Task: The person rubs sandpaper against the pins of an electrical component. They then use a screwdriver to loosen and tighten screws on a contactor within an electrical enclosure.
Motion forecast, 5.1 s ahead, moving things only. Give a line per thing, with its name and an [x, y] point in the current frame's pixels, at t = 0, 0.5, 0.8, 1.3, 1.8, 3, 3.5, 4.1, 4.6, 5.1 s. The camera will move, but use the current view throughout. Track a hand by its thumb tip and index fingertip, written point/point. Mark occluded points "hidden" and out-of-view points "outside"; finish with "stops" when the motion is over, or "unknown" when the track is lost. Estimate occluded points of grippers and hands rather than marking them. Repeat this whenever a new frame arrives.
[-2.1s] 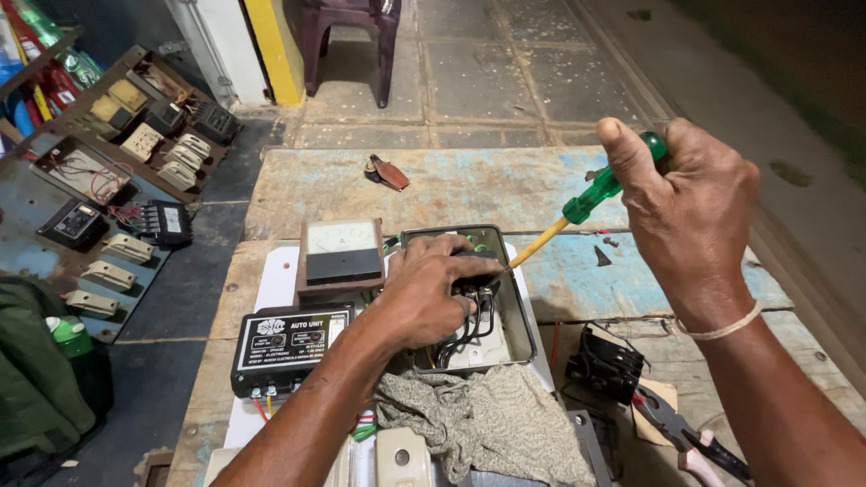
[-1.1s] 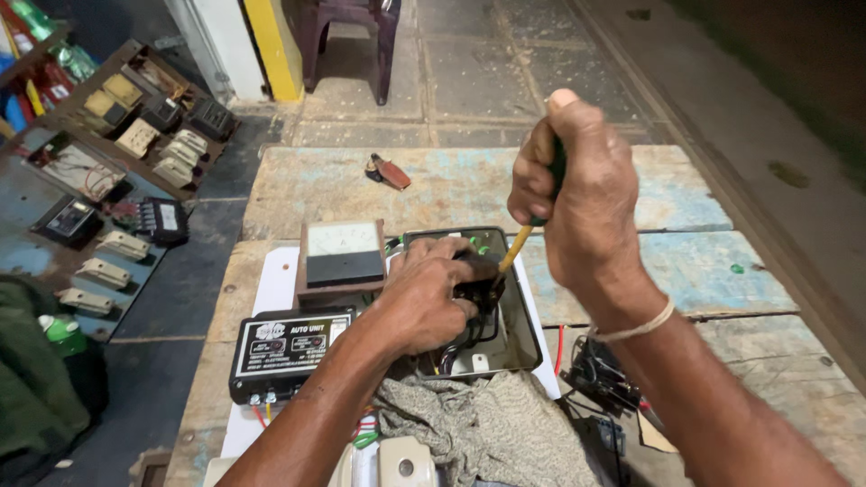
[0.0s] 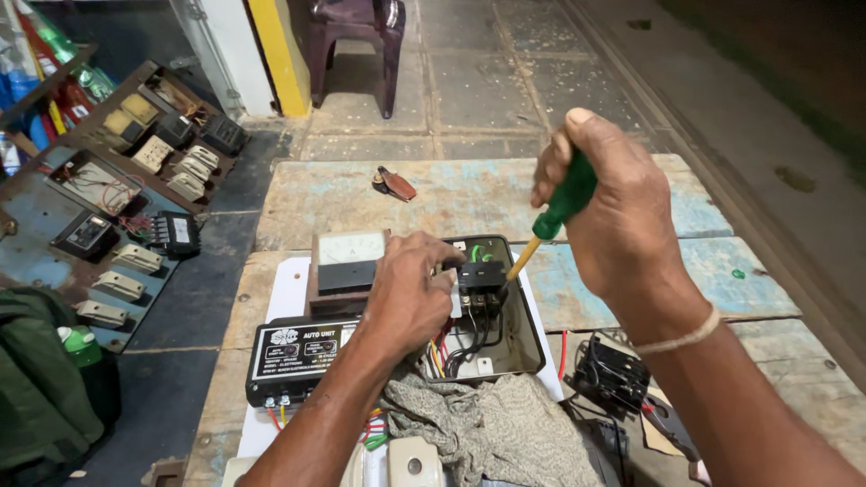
green-handled screwdriver: [555, 216] [559, 225] [571, 231] [585, 236] [594, 246] [530, 220] [476, 207] [531, 219] [548, 240] [559, 250]
left hand: [442, 282]/[460, 266] [451, 282]/[460, 262] [449, 284]/[457, 259] [456, 300]/[464, 259] [464, 320]/[484, 282] [461, 314]/[476, 274] [440, 304]/[447, 246] [453, 305]/[462, 250] [466, 325]/[452, 252] [436, 251]/[429, 227]
right hand: [590, 123]/[576, 170] [546, 197]/[577, 189] [592, 220]/[613, 211] [595, 224]/[604, 203] [620, 233]/[630, 222] [572, 119]/[542, 181] [466, 125]/[487, 204] [533, 168]/[567, 194] [544, 253]/[553, 219] [573, 247]/[594, 215]

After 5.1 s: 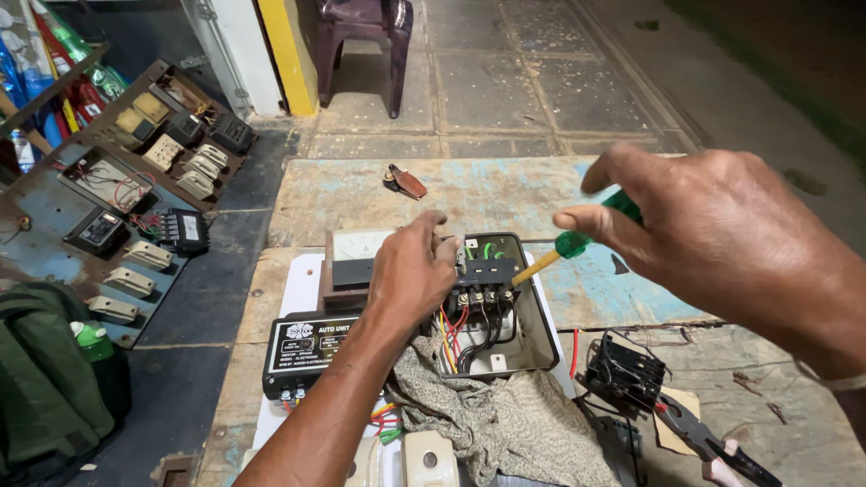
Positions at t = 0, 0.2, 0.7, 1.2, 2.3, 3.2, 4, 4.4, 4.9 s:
green-handled screwdriver: [575, 241] [576, 233] [573, 231] [565, 222] [520, 219] [521, 199] [510, 210] [469, 203] [433, 192]
left hand: [450, 243]/[442, 219] [444, 258]/[462, 233] [455, 304]/[493, 280] [455, 306]/[494, 280] [448, 291]/[480, 252] [482, 277]/[493, 250] [502, 265]/[492, 262] [490, 255]/[485, 254] [472, 230]/[464, 251]
right hand: [589, 237]/[610, 206] [588, 231]/[594, 215] [596, 220]/[612, 206] [576, 210]/[599, 197] [560, 98]/[543, 165] [528, 94]/[518, 180] [529, 108]/[504, 180] [525, 191]/[520, 220] [513, 322]/[520, 316]

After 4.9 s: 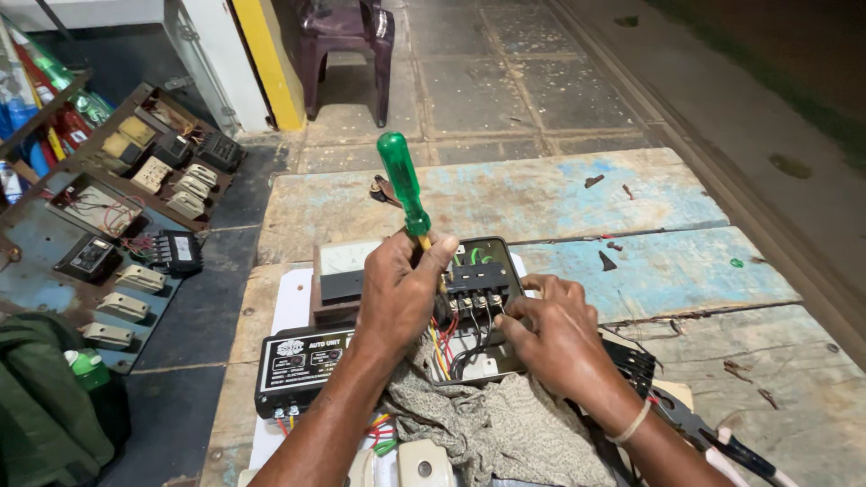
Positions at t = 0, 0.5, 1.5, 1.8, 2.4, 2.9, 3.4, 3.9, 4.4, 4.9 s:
green-handled screwdriver: [411, 206] [414, 205] [423, 210] [426, 207] [416, 202] [491, 424] [472, 333] [461, 349] [529, 379] [656, 323]
black overload relay with red button: [629, 365] [629, 365] [629, 365] [629, 365] [629, 365] [629, 365] [616, 371] [644, 321] [640, 359] [681, 392]
bunch of black wires: [479, 341] [475, 347] [464, 362] [445, 370] [466, 383] hidden hidden hidden hidden [520, 354]
left hand: [453, 242]/[447, 263] [453, 244]/[443, 269] [454, 250]/[443, 267] [458, 248]/[445, 266] [463, 245]/[455, 261] [511, 388]/[512, 369] [463, 363]/[461, 359] [474, 347]/[455, 363] [507, 370]/[531, 357] [730, 408]/[695, 371]
right hand: [503, 329]/[510, 322] [485, 327]/[506, 321] [482, 362]/[492, 356] [456, 417]/[443, 390] [454, 459]/[444, 418] [511, 428]/[506, 382] [632, 419]/[649, 346] [682, 336]/[651, 346] [695, 325]/[630, 341] [717, 315]/[672, 331]

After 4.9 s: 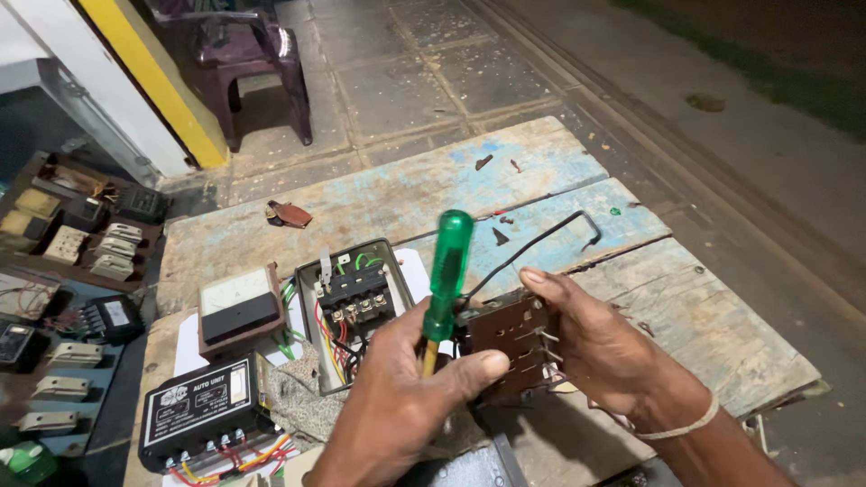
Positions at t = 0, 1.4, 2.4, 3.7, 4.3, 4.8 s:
green-handled screwdriver: [444, 295] [371, 353] [383, 354] stops
black overload relay with red button: [503, 349] [455, 340] [469, 346] [475, 350] stops
small black pin block: hidden [530, 339] [498, 325] [496, 335] stops
left hand: [495, 359]/[494, 329] [445, 369]/[415, 332] [459, 373]/[431, 340] [463, 370]/[441, 341] stops
right hand: [534, 271]/[512, 293] [560, 340]/[527, 326] [511, 340]/[503, 319] [504, 323]/[493, 312] [503, 319]/[499, 314] [499, 320]/[491, 314]

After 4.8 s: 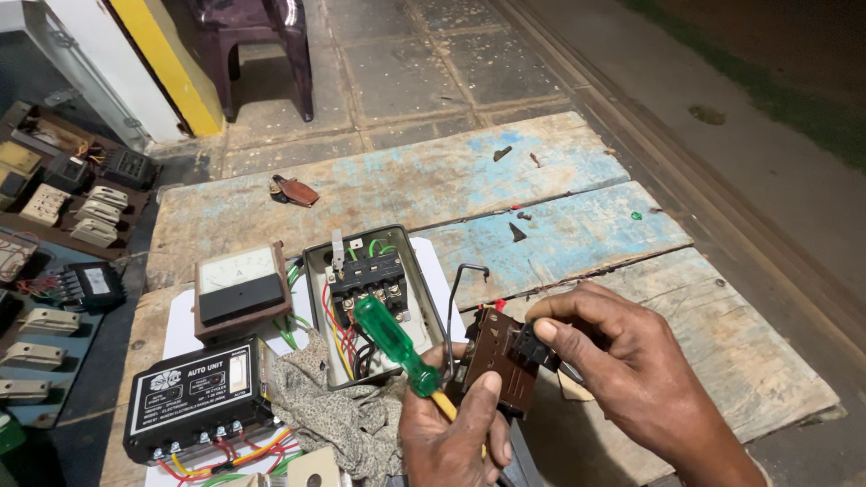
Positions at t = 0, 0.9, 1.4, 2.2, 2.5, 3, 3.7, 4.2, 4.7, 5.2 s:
green-handled screwdriver: [407, 358] [405, 361] [405, 358] [401, 363] [388, 378] hidden hidden [475, 454] [480, 462] [421, 412]
black overload relay with red button: [502, 361] [501, 363] [504, 363] [503, 356] [487, 351] [520, 339] [560, 350] [570, 397] [574, 401] [557, 407]
small black pin block: [534, 348] [532, 346] [533, 343] [530, 339] [508, 324] [543, 299] [564, 297] [552, 366] [557, 370] [542, 378]
left hand: [492, 380]/[466, 351] [492, 379]/[466, 351] [486, 380]/[465, 353] [487, 401]/[455, 351] [491, 393]/[450, 358] [537, 401]/[499, 391] [512, 402]/[439, 352] [558, 423]/[515, 354] [561, 429]/[535, 358] [511, 382]/[517, 370]
right hand: [541, 330]/[529, 322] [538, 330]/[532, 316] [560, 337]/[539, 316] [586, 363]/[596, 322] [501, 410]/[519, 343] [550, 330]/[524, 335] [586, 388]/[581, 327] [597, 424]/[582, 352] [613, 433]/[578, 365] [588, 435]/[561, 368]

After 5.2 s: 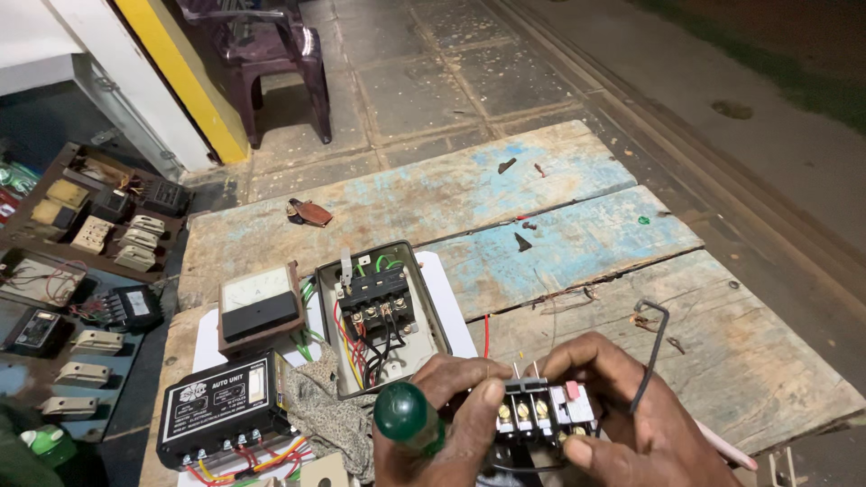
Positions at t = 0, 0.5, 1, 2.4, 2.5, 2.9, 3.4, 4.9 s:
green-handled screwdriver: [410, 419] [403, 413] [403, 410] [495, 474] [509, 481] [341, 405] [358, 309] [317, 319]
black overload relay with red button: [541, 413] [533, 417] [530, 420] [517, 414] [515, 415] [549, 360] [479, 286] [374, 338]
small black pin block: [526, 384] [516, 387] [507, 388] [513, 389] [513, 389] hidden hidden hidden
bunch of black wires: [384, 349] [384, 349] [384, 349] [384, 349] [384, 349] [377, 349] [369, 350] [341, 381]
left hand: [494, 389]/[501, 378] [496, 388]/[495, 382] [496, 400]/[495, 383] [493, 424]/[491, 384] [512, 445]/[497, 390] [371, 407]/[382, 353] [320, 360]/[335, 319] [332, 354]/[343, 338]
right hand: [571, 439]/[551, 375] [566, 444]/[541, 381] [569, 446]/[538, 387] [548, 435]/[551, 359] [540, 436]/[542, 363] [540, 393]/[556, 325] [481, 316]/[497, 260] [386, 361]/[383, 315]

